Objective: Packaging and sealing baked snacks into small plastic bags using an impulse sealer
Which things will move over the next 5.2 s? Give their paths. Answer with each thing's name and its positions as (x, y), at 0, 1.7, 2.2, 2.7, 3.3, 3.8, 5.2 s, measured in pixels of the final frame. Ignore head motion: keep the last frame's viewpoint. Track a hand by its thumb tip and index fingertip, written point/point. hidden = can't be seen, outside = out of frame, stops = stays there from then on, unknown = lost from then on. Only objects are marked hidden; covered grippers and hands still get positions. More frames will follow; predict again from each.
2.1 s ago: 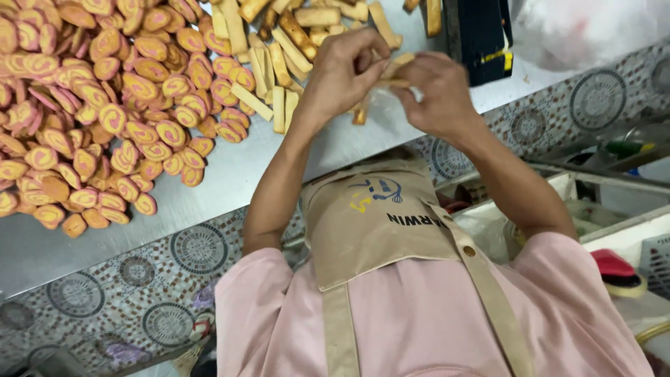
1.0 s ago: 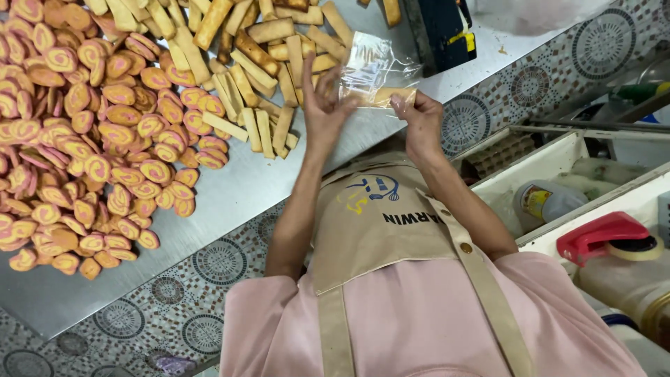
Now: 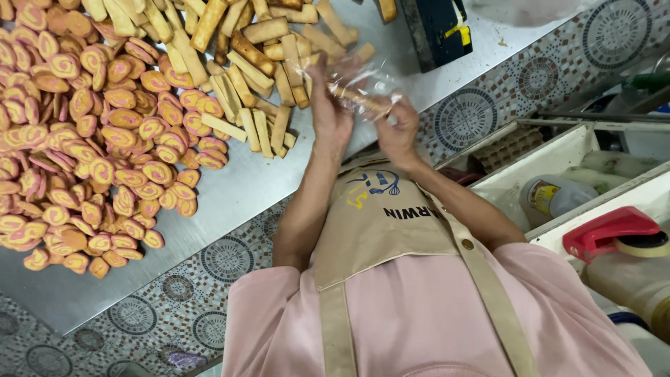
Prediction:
small clear plastic bag: (358, 89) (281, 67) (250, 109) (232, 100) (250, 78) (285, 81) (238, 88)
golden-brown biscuit stick: (359, 99) (281, 88) (245, 121) (228, 115) (250, 95) hidden hidden
pale biscuit stick: hidden hidden hidden hidden (303, 117) (288, 95) (228, 96)
left hand: (310, 69)/(326, 51) (240, 75)/(247, 61) (203, 121)/(213, 108) (181, 106)/(197, 97) (196, 76)/(228, 55) (238, 75)/(258, 61) (175, 91)/(200, 63)
right hand: (371, 108)/(372, 101) (310, 78)/(288, 79) (317, 17)/(323, 9) unknown

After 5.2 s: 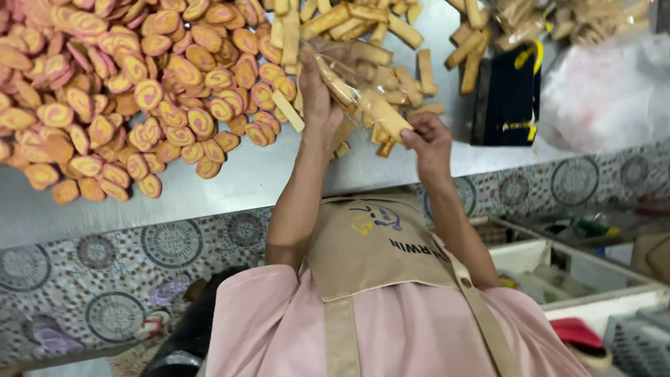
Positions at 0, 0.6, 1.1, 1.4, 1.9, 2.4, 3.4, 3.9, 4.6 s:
small clear plastic bag: (351, 82) (369, 98) (339, 100) (345, 77) (337, 28) (377, 88) (322, 95) (356, 85) (412, 143)
pale biscuit stick: (385, 113) (362, 103) (325, 96) (326, 77) (323, 34) (354, 63) hidden hidden hidden
pale flat biscuit stick: (404, 30) (404, 30) (404, 30) (412, 35) (432, 88) (396, 108) (304, 97) (336, 77) hidden
golden biscuit stick: (373, 48) (373, 48) (373, 48) (373, 48) hidden hidden (377, 59) (400, 139) (404, 133)
left hand: (303, 57)/(325, 45) (329, 80)/(338, 75) (300, 82)/(313, 74) (296, 58)/(311, 51) (287, 14)/outside (328, 43)/(359, 36) (281, 87)/(292, 72) (307, 62)/(343, 50) (384, 119)/(398, 112)
right hand: (403, 132)/(412, 124) (386, 122)/(387, 110) (415, 41)/(426, 28) (435, 51)/(441, 42) (446, 110)/(464, 105) (408, 136)/(418, 132) (394, 66)/(398, 64) (412, 159)/(422, 155) (419, 158)/(421, 160)

